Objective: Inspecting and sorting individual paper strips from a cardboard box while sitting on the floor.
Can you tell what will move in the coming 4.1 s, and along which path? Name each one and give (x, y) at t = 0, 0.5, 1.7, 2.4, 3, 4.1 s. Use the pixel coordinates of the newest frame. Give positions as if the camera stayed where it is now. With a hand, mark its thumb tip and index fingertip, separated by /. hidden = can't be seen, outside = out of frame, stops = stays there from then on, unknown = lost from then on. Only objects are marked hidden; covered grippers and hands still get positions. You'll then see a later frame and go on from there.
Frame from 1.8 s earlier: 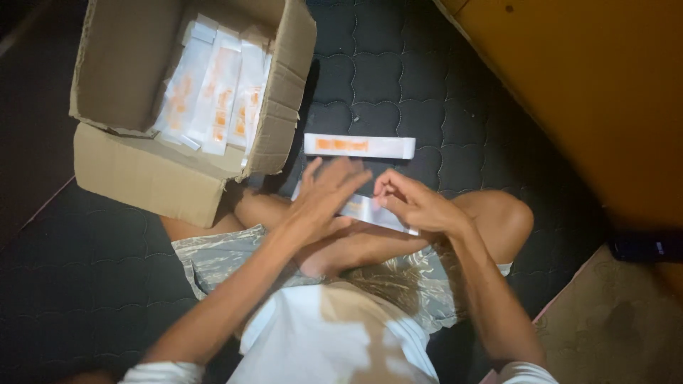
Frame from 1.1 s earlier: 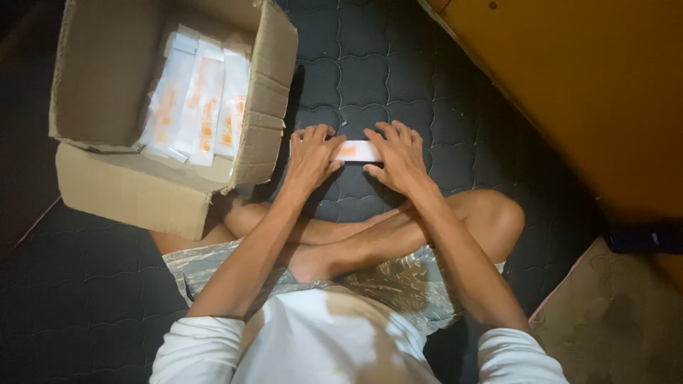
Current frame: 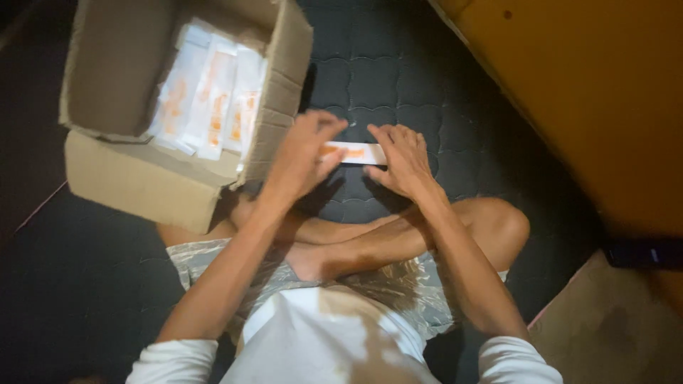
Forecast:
translucent paper strip with orange print: hidden (254, 106) (333, 152) (362, 154) (358, 154) (392, 174)
left hand: (344, 152)/(347, 126) (267, 146)/(247, 133) (297, 174)/(306, 155) (315, 150)/(316, 143) (313, 162)/(318, 160) (351, 191)/(356, 190)
right hand: (369, 171)/(369, 130) (281, 151)/(313, 95) (367, 125)/(353, 108) (403, 150)/(402, 144) (427, 146)/(424, 150) (437, 154)/(441, 149)

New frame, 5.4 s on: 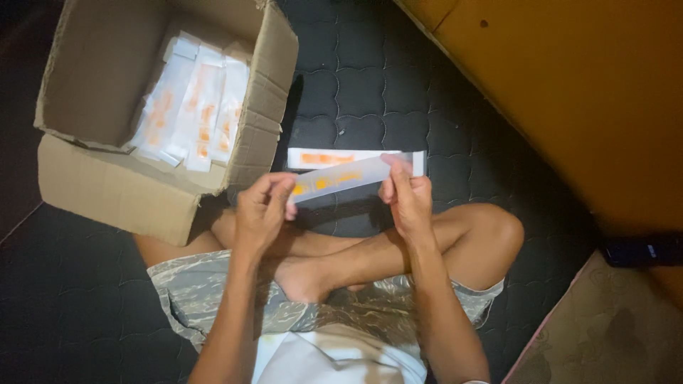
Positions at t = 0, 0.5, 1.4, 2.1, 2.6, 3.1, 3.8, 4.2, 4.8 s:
translucent paper strip with orange print: (352, 175) (359, 184) (323, 169) (333, 181) (336, 185) (324, 181) (315, 176) (331, 177) (301, 172)
left hand: (289, 181)/(298, 176) (308, 168)/(316, 155) (261, 158)/(277, 149) (292, 171)/(297, 162) (303, 175)/(310, 168) (269, 171)/(275, 162) (363, 184)/(357, 161) (299, 170)/(302, 153) (253, 147)/(264, 113)
right hand: (395, 165)/(385, 154) (347, 148)/(344, 154) (385, 173)/(380, 166) (400, 177)/(394, 165) (371, 171)/(368, 156) (380, 175)/(377, 182) (368, 175)/(363, 172) (398, 173)/(393, 169) (364, 176)/(356, 169)

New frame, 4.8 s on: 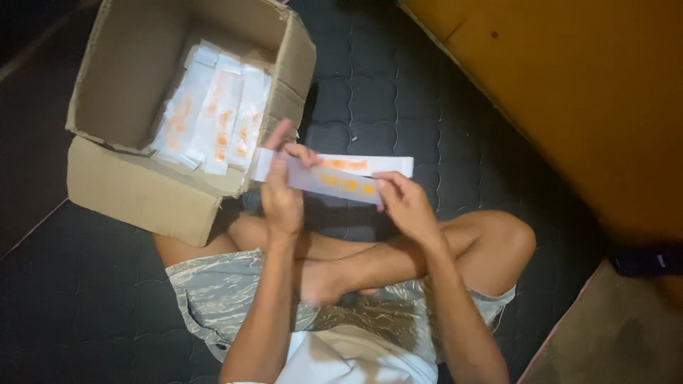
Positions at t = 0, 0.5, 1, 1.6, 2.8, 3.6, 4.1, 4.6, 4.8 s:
translucent paper strip with orange print: (320, 179) (356, 185) (373, 186) (374, 171) (365, 170) (364, 170) (356, 168) stops
left hand: (278, 156)/(288, 122) (362, 185)/(357, 144) (372, 192)/(372, 189) (298, 173)/(296, 161) (329, 178)/(324, 161) (338, 165)/(340, 165) (349, 164)/(349, 131) (260, 161)/(245, 154) (263, 167)/(257, 162)
right hand: (380, 183)/(371, 177) (370, 178)/(365, 175) (372, 185)/(371, 174) (441, 159)/(432, 160) (412, 170)/(411, 164) (388, 185)/(384, 164) (382, 188)/(381, 144) (280, 161)/(310, 105) (281, 161)/(311, 107)

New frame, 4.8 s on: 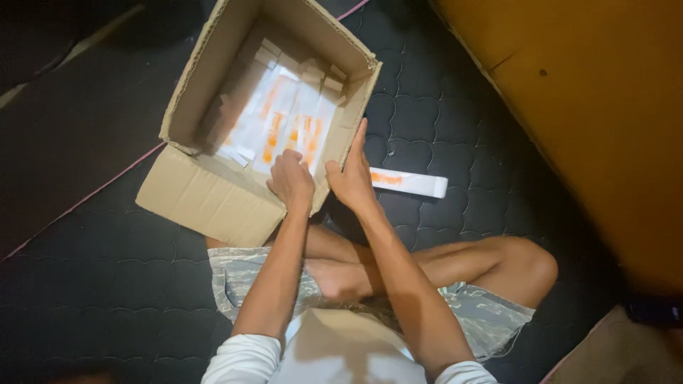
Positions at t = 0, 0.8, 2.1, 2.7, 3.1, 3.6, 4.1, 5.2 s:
translucent paper strip with orange print: (302, 128) (337, 125) (422, 183) (429, 194) (420, 199) (407, 189) (429, 194) (405, 188)
left hand: (304, 165)/(299, 159) (311, 156)/(323, 141) (365, 194)/(365, 191) (391, 178)/(405, 166) (430, 198)/(428, 201) (351, 177)/(354, 177) (374, 183)/(378, 182) (356, 174)/(365, 163)
right hand: (329, 163)/(363, 116) (358, 152)/(342, 140) (467, 181)/(474, 158) (433, 185)/(431, 172) (452, 184)/(445, 176) (463, 186)/(451, 175) (385, 193)/(381, 175) (438, 194)/(437, 180)

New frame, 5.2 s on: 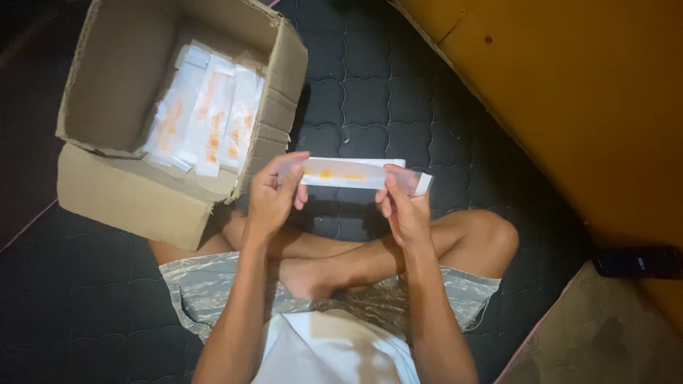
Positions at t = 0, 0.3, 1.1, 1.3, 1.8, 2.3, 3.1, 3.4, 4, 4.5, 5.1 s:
translucent paper strip with orange print: (354, 175) (338, 168) (333, 174) (330, 158) (325, 181) (344, 197) (359, 194) (348, 193) (356, 188) (351, 178) (333, 179)
left hand: (299, 166)/(309, 154) (281, 156)/(293, 152) (266, 147)/(286, 141) (290, 155)/(296, 143) (325, 156)/(337, 157) (355, 182)/(361, 191) (329, 196)/(336, 194) (325, 192)/(330, 189) (337, 185)/(340, 185) (306, 168)/(309, 165) (283, 168)/(285, 166)
right hand: (389, 177)/(388, 163) (429, 153)/(441, 133) (379, 180)/(372, 175) (376, 178)/(371, 171) (350, 198)/(351, 177) (362, 172)/(354, 165) (359, 183)/(351, 174) (388, 177)/(384, 167) (415, 176)/(408, 169) (415, 173)/(422, 153) (392, 176)/(385, 177)

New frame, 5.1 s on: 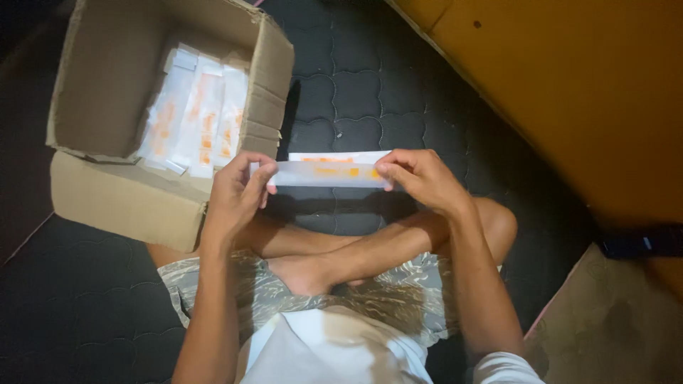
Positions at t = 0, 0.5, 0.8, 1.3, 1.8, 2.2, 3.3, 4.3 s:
translucent paper strip with orange print: (322, 174) (330, 162) (307, 179) (321, 170) (298, 180) (337, 173) (346, 170) (319, 184)
left hand: (270, 165)/(273, 164) (293, 175)/(275, 146) (353, 177)/(363, 167) (276, 156)/(299, 149) (277, 154)/(295, 122) (337, 175)/(333, 141) (294, 174)/(294, 169) (305, 175)/(296, 157)
right hand: (382, 167)/(375, 169) (397, 167)/(391, 156) (373, 183)/(368, 173) (388, 177)/(377, 169) (365, 184)/(361, 171) (350, 167)/(345, 164) (403, 153)/(397, 156) (397, 166)/(400, 140)

